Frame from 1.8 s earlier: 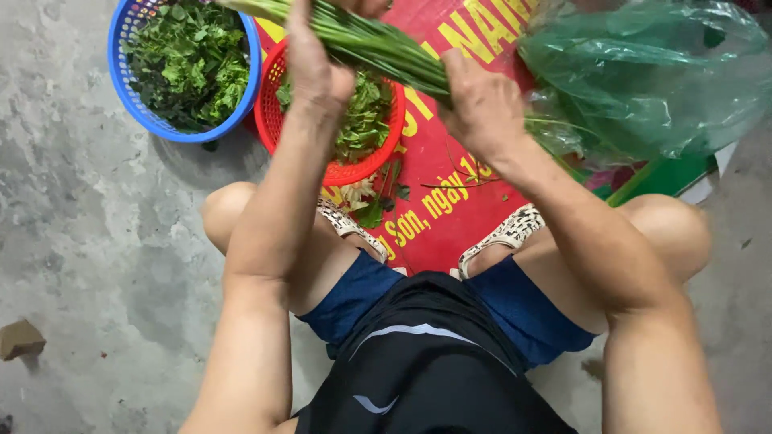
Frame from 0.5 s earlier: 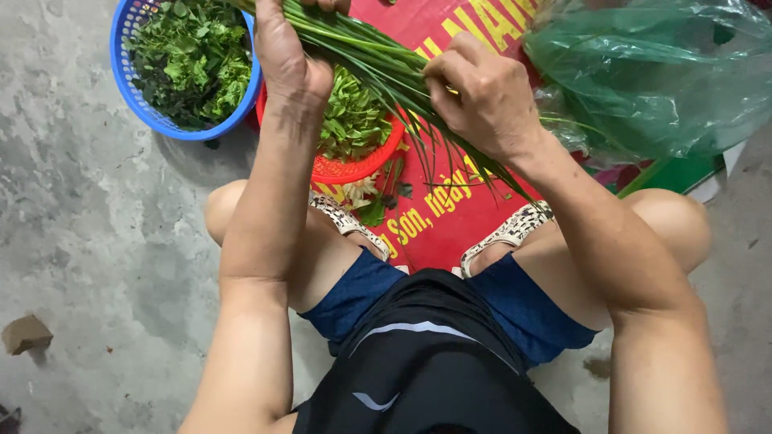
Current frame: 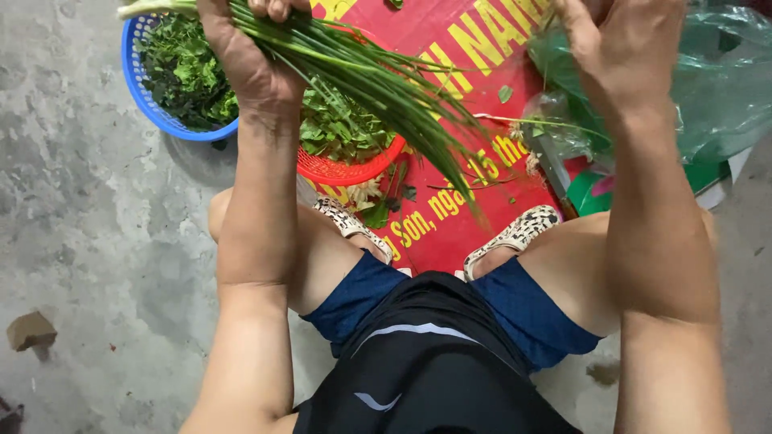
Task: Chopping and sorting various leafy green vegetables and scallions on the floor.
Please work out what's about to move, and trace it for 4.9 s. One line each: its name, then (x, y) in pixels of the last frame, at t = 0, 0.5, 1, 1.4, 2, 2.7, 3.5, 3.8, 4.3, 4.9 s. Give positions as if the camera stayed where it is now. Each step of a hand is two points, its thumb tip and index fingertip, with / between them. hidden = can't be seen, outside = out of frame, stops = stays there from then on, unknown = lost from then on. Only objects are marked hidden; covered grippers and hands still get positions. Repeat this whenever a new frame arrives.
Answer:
bunch of scallions: (326, 60) (341, 66) (338, 67) (337, 67) (337, 70) (282, 77) (282, 86) (274, 83) (222, 64) (214, 70)
left hand: outside/(244, 6) outside/(258, 3) outside/(267, 3) outside/(280, 7) outside outside/(194, 2) outside/(166, 6) outside/(151, 4) outside/(82, 20) outside/(87, 28)
right hand: (568, 5)/(580, 23) (428, 115)/(433, 96) (436, 103)/(441, 90) (429, 102)/(430, 88) (420, 118)/(424, 105) (590, 10)/(599, 27) (417, 128)/(407, 114) (416, 139)/(407, 124) (424, 105)/(413, 103) (465, 53)/(466, 54)

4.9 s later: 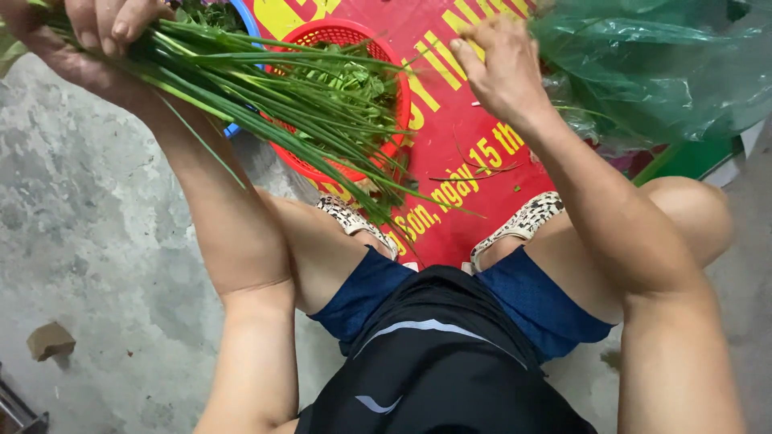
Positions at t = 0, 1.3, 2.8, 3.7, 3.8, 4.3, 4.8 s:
bunch of scallions: (205, 72) (207, 62) hidden (223, 35) (219, 45) (228, 57) (220, 32)
right hand: (460, 43)/(461, 43) (423, 85)/(422, 83) (457, 46)/(450, 39) (487, 36)/(475, 51) (467, 49)/(473, 31) (424, 54)/(383, 82) (424, 87)/(410, 84)

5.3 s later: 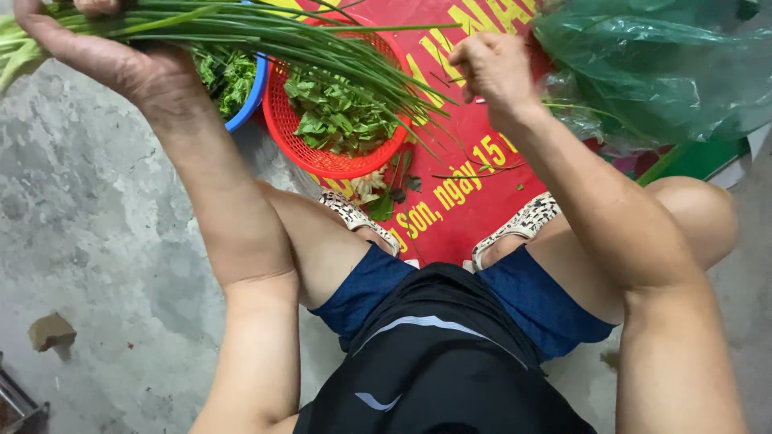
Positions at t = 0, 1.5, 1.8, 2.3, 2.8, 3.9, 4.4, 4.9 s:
bunch of scallions: (229, 27) hidden hidden (318, 90) (328, 104) (323, 113) stops
blue basket of leafy greens: (203, 63) (203, 63) (203, 63) (203, 63) (203, 63) (220, 105) (182, 115) (111, 291)
right hand: (460, 51)/(454, 64) (477, 43)/(479, 6) (447, 52)/(455, 47) (452, 71)/(458, 61) (448, 81)/(456, 72) (501, 128)/(506, 121) (517, 195)/(524, 192) (500, 162)/(505, 172)

